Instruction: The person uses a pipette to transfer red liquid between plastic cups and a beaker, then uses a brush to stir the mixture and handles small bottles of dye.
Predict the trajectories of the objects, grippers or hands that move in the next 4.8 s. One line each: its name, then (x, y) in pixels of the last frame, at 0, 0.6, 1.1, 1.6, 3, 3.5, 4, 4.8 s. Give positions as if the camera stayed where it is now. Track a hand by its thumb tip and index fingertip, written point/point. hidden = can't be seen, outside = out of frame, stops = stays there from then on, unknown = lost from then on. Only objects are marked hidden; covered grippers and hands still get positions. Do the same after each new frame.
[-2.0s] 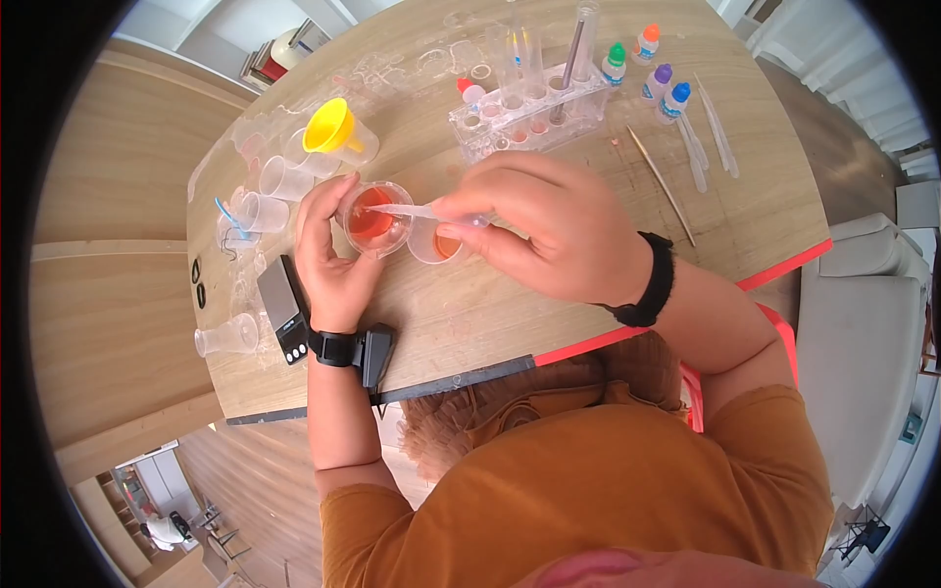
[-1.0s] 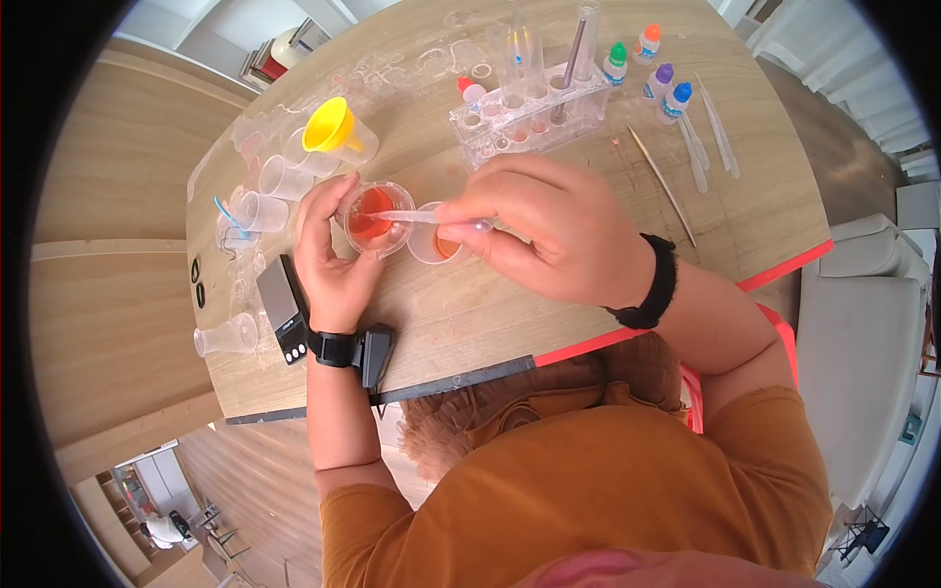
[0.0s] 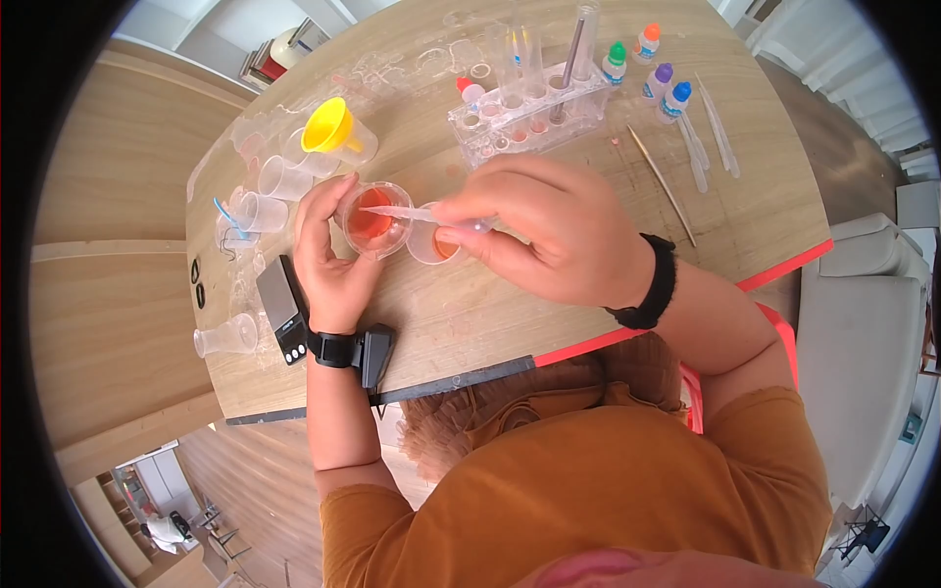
clear plastic pipette: (423, 215) (428, 222) (429, 220) (425, 249) (424, 224) (421, 221) (426, 215) (465, 185)
right hand: (455, 238)/(454, 222) (456, 240)/(455, 226) (458, 237)/(460, 227) (453, 264)/(427, 242) (449, 244)/(444, 220) (449, 239)/(438, 212) (457, 231)/(438, 200) (495, 174)/(493, 155)

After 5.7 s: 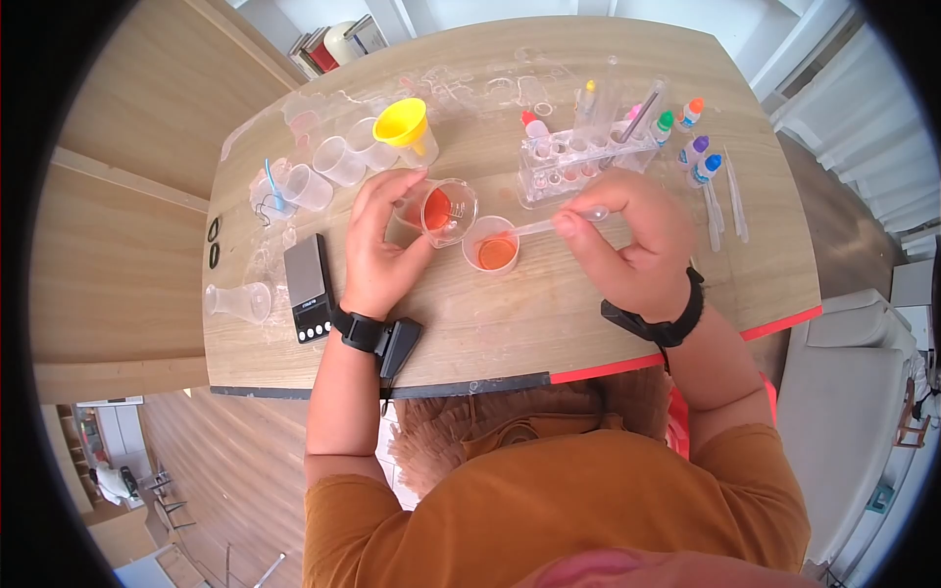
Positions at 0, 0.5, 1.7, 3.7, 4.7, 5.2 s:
clear plastic pipette: (545, 225) (545, 225) (499, 224) (539, 223) (501, 229) (514, 222)
right hand: (557, 217)/(577, 217) (558, 216)/(576, 215) (530, 242)/(520, 222) (547, 220)/(566, 213) (530, 246)/(521, 229) (533, 240)/(529, 214)

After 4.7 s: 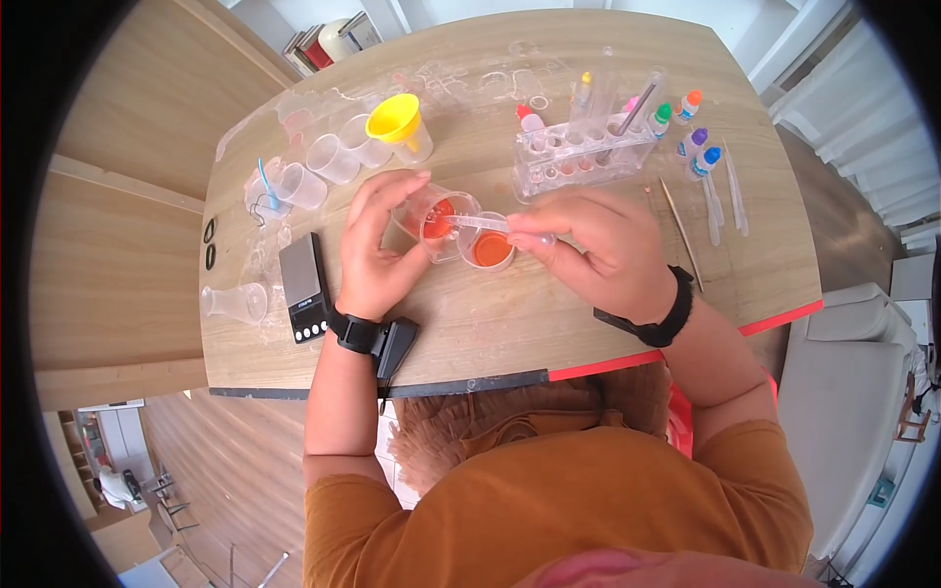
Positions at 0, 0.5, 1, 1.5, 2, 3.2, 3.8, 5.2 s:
clear plastic pipette: (496, 225) (509, 218) (560, 211) (544, 226) (553, 210) (496, 222) (500, 221) (538, 221)
right hand: (526, 242)/(516, 225) (529, 237)/(524, 209) (581, 202)/(585, 184) (549, 216)/(569, 211) (563, 212)/(572, 197) (528, 238)/(517, 224) (525, 239)/(513, 212) (546, 217)/(563, 209)

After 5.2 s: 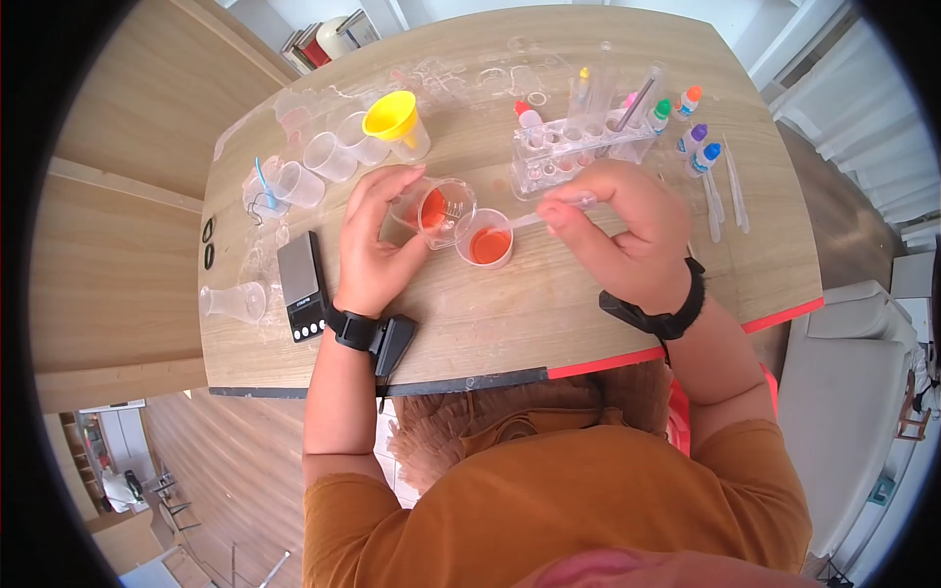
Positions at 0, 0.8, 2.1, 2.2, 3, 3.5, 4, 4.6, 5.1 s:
clear plastic pipette: (535, 218) (491, 221) (536, 197) (548, 197) (537, 216) (505, 202) (494, 218) stops
right hand: (544, 214)/(561, 205) (519, 240)/(505, 218) (556, 202)/(552, 176) (568, 191)/(565, 173) (545, 205)/(563, 203) (542, 213)/(536, 186) (523, 233)/(512, 213) (518, 237)/(513, 212) (520, 236)/(510, 205)

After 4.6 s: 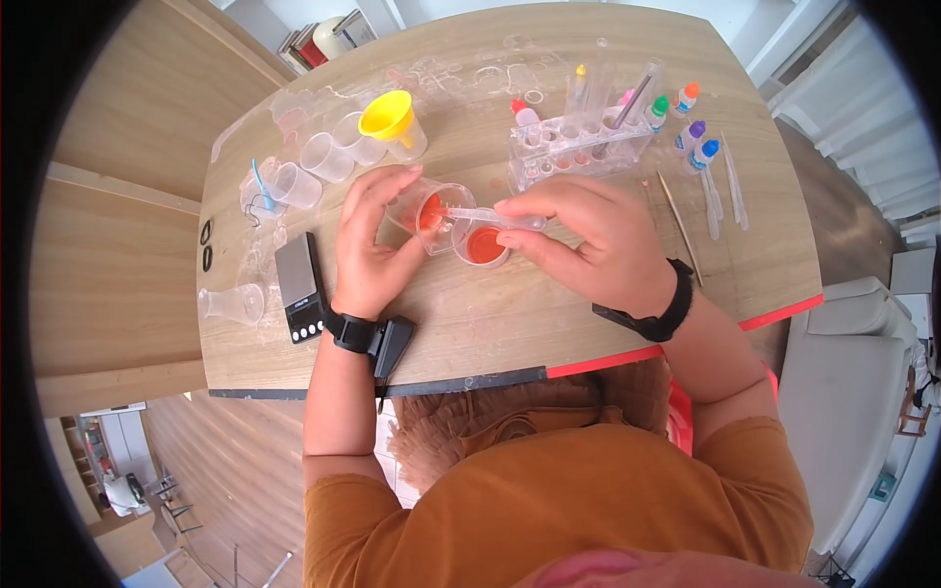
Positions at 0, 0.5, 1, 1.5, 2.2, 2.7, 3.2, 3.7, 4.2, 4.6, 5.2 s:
clear plastic pipette: (491, 216) (494, 215) (525, 196) (536, 206) (548, 208) (490, 216) (490, 218) (492, 215) (515, 199) (554, 199) (537, 212)
right hand: (514, 236)/(509, 212) (516, 235)/(506, 204) (549, 195)/(537, 172) (547, 193)/(554, 182) (562, 206)/(569, 191) (517, 236)/(501, 208) (524, 237)/(505, 222) (516, 236)/(503, 210) (538, 216)/(529, 184) (572, 183)/(570, 166) (544, 201)/(551, 193)

